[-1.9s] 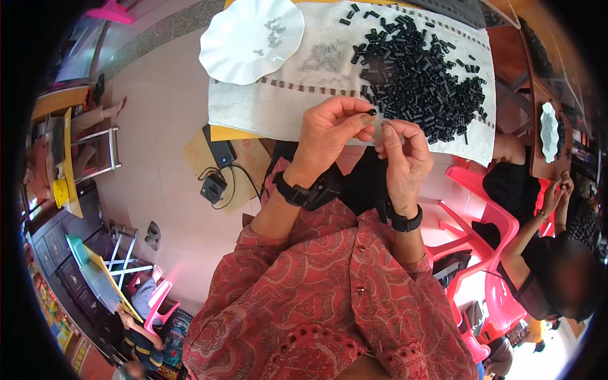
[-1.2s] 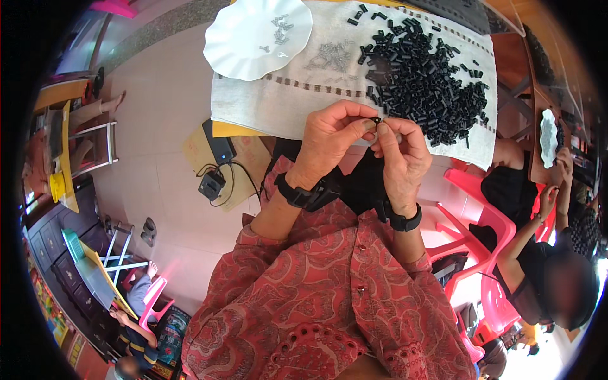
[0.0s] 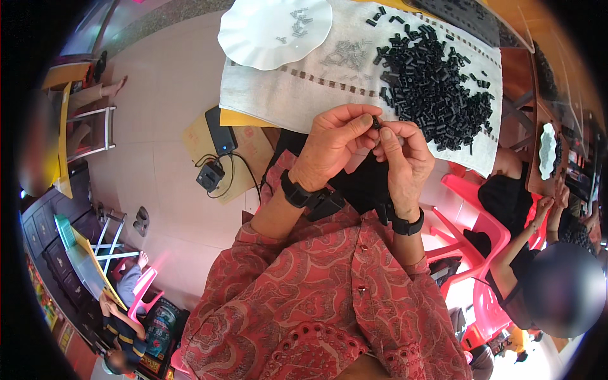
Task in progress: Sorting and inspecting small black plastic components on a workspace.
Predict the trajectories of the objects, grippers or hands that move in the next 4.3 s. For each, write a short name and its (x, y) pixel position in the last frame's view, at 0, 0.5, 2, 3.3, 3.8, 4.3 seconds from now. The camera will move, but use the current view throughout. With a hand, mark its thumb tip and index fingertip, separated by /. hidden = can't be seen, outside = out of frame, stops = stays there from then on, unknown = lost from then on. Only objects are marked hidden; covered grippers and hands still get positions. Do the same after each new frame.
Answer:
small black plastic component: (375, 123) (369, 113) (366, 112) (369, 113) stops
small black plastic component: hidden hidden (384, 112) (373, 119) stops
left hand: (365, 117)/(376, 110) (358, 114)/(366, 103) stops
right hand: (383, 132)/(384, 127) (390, 124)/(392, 120) (387, 119)/(391, 116) (374, 126)/(379, 125) stops

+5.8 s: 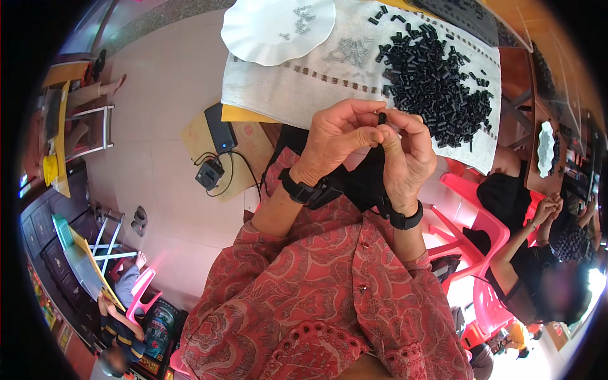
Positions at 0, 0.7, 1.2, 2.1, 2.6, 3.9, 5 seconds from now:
small black plastic component: (382, 119) hidden hidden (297, 91) stops
small black plastic component: hidden hidden hidden (385, 91) (381, 91) (386, 124) (375, 121)
left hand: (379, 134)/(381, 105) (334, 97)/(335, 90) (325, 95)/(323, 86) (376, 107)/(373, 104) (378, 98)/(382, 83) (378, 129)/(389, 116) (365, 116)/(376, 108)
right hand: (376, 128)/(390, 114) (381, 122)/(387, 109) (382, 118)/(385, 112) (382, 123)/(387, 118) (387, 122)/(392, 120) (396, 130)/(401, 128) (407, 126)/(410, 120)

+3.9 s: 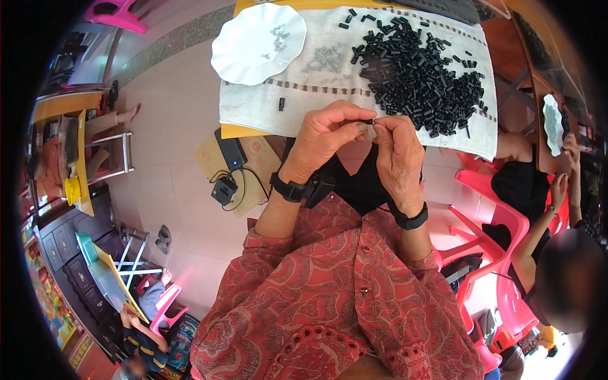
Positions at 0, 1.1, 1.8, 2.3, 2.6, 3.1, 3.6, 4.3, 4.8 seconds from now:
small black plastic component: (368, 122) (357, 120) (354, 116) (351, 113) (347, 109) (348, 110) (349, 111) (351, 115) (349, 116)
small black plastic component: hidden hidden (382, 108) (369, 102) (372, 109) (359, 116) (357, 116) hidden hidden
left hand: (361, 128)/(371, 114) (348, 118)/(358, 109) unknown
right hand: (379, 126)/(383, 123) (393, 121)/(396, 115) (387, 114)/(388, 109) (373, 108)/(377, 103) (375, 115)/(378, 110) (363, 123)/(365, 116) (358, 123)/(362, 118) (356, 126)/(363, 122) (355, 126)/(363, 110)

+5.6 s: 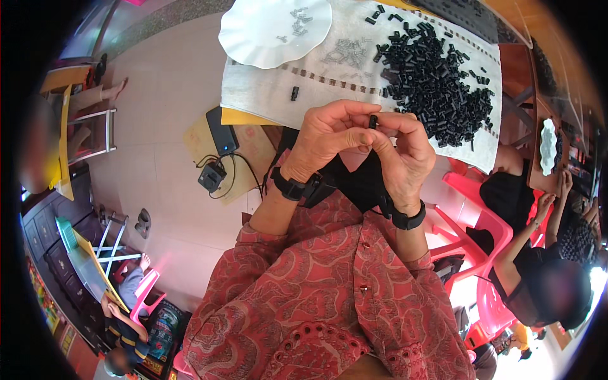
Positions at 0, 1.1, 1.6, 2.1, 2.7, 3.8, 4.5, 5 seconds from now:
small black plastic component: (373, 122) (291, 98) (300, 104) (300, 104) hidden hidden hidden hidden
small black plastic component: hidden hidden (394, 108) (373, 101) (342, 93) (348, 95) (355, 99) (348, 101)
left hand: (371, 136)/(377, 107) (298, 102)/(291, 95) (350, 109)/(347, 103) (360, 105)/(364, 100) (331, 93)/(340, 82) (337, 95)/(344, 84) (344, 100)/(348, 88) (337, 100)/(346, 90)
right hand: (367, 132)/(382, 122) (396, 128)/(400, 125) (398, 118)/(401, 111) (370, 115)/(372, 110) (360, 84)/(361, 77) (365, 107)/(369, 104) (358, 110)/(364, 107) (351, 113)/(357, 112)

